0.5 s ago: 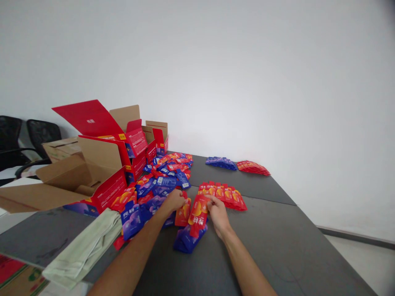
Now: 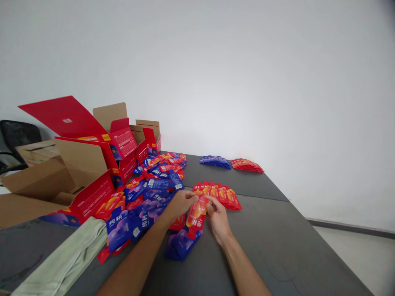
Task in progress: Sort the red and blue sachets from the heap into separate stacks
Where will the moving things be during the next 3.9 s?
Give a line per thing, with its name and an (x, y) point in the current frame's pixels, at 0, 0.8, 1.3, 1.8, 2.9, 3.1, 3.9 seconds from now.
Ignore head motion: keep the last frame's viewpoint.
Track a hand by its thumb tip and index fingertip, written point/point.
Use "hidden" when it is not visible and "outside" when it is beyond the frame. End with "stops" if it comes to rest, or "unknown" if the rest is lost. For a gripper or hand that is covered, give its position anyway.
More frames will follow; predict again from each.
red sachet: (197, 214) (197, 206) (196, 216) (205, 205) (193, 210) (198, 215) (198, 228)
left hand: (197, 196)/(198, 201) (195, 201)/(198, 202) (199, 203)/(196, 209) (203, 208)/(203, 211) (195, 198)/(195, 199) (201, 205)/(200, 206) (203, 214)/(202, 217)
right hand: (207, 203)/(204, 197) (203, 205)/(206, 196) (205, 204)/(205, 211) (215, 199)/(213, 206) (204, 208)/(201, 198) (205, 204)/(204, 202) (204, 209)/(206, 215)

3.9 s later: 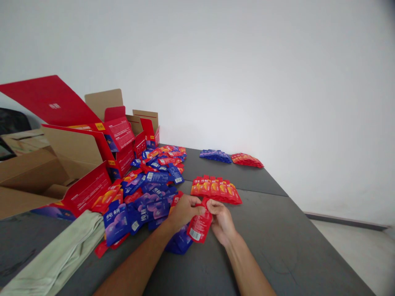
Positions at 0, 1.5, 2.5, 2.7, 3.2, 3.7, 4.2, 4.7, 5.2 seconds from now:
red sachet: (201, 223) (197, 219) (204, 193) (200, 187) (198, 188) (196, 189) (209, 183) (225, 184) (224, 186)
left hand: (206, 209)/(204, 212) (199, 195)/(198, 206) (203, 198)/(202, 204) (199, 193)/(197, 199) (197, 196)/(194, 193) (195, 193)/(198, 190) (209, 187)/(209, 184) (223, 197)/(217, 182) (222, 197)/(218, 185)
right hand: (206, 204)/(208, 210) (206, 201)/(205, 208) (212, 197)/(210, 203) (205, 201)/(205, 205) (204, 200)/(206, 206) (199, 210)/(198, 198) (216, 196)/(215, 186) (229, 196)/(228, 189) (228, 197)/(226, 190)

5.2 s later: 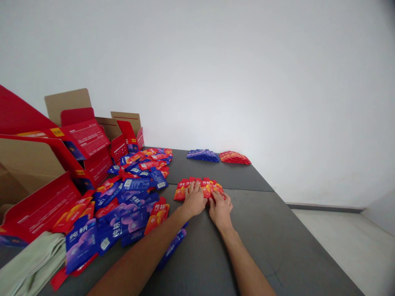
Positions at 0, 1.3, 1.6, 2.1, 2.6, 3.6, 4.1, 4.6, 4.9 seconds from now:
red sachet: (207, 188) (185, 191) (185, 191) (185, 191) hidden hidden hidden hidden hidden
red sachet: (157, 217) (159, 210) (154, 219) (155, 225) (158, 233) (163, 233) (164, 238) (163, 228) (168, 221)
left hand: (206, 199)/(203, 187) (160, 206)/(162, 190) (161, 200)/(161, 197) (162, 202)/(161, 203) (163, 202)/(161, 208) (167, 209)/(166, 215) (169, 211)/(165, 216) (171, 205)/(171, 212) (170, 206)/(173, 212)
right hand: (212, 199)/(211, 192) (166, 210)/(166, 202) (162, 205)/(161, 209) (164, 207)/(163, 211) (165, 209)/(165, 216) (168, 207)/(169, 213) (171, 206)/(173, 213) (173, 202)/(174, 214) (175, 203)/(179, 213)

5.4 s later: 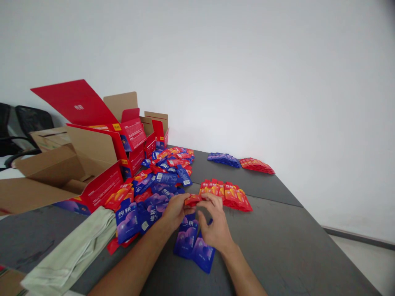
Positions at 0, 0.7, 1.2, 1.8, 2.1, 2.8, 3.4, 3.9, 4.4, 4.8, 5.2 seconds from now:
red sachet: (193, 201) (199, 204) (194, 212) (198, 219) (198, 222) (200, 223) (201, 223) (198, 222) (197, 213) (196, 202) (198, 202)
left hand: (191, 195)/(194, 196) (196, 197)/(199, 199) (195, 197)/(197, 202) (201, 200)/(202, 204) (200, 200)/(201, 205) (200, 200)/(201, 204) (202, 199)/(200, 207) (200, 197)/(196, 206) (194, 191)/(193, 201) (191, 189)/(189, 199) (189, 188)/(191, 195)
right hand: (202, 211)/(198, 206) (209, 205)/(205, 202) (202, 208)/(200, 204) (207, 203)/(205, 207) (207, 203)/(203, 207) (207, 203)/(206, 203) (207, 202)/(203, 206) (208, 201)/(206, 213) (202, 205)/(203, 217) (198, 211)/(196, 220) (201, 210)/(200, 219)

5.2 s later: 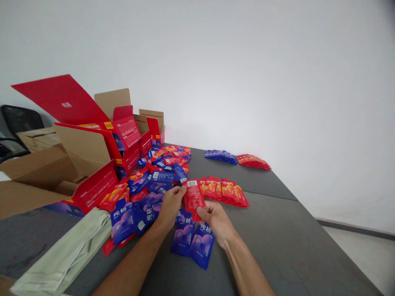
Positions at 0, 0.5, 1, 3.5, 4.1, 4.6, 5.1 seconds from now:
red sachet: (194, 200) (200, 199) (192, 225) (218, 188) hidden hidden hidden
row of red sachets: (223, 192) (223, 192) (223, 192) (223, 192) (222, 189) (221, 187) (224, 183)
left hand: (185, 186)/(188, 193) (197, 199)/(201, 199) (198, 204)/(195, 210) (216, 191)/(220, 190) (222, 206)/(219, 186) (219, 199)/(220, 186) unknown
right hand: (197, 208)/(196, 216) (209, 195)/(207, 210) (203, 199)/(202, 204) (233, 200)/(231, 192) (228, 203)/(233, 189) (229, 201)/(232, 188) (234, 195)/(236, 183)

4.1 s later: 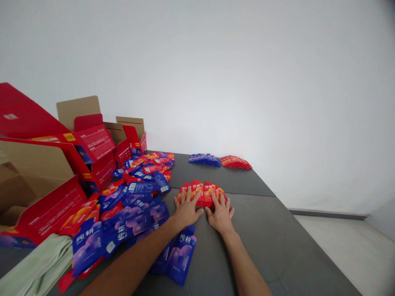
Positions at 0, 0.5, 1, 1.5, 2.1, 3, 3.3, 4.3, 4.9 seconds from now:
row of red sachets: (202, 194) (202, 192) (206, 187) (215, 179) (227, 173) (242, 172) (242, 172) (244, 175) (244, 175)
right hand: (208, 208)/(213, 192) (210, 205)/(213, 192) (215, 198)/(217, 186) (224, 188)/(225, 178) (237, 181)/(236, 172) (252, 178)/(252, 169) (253, 177)/(252, 169) (231, 178)/(231, 167) (205, 197)/(204, 185)

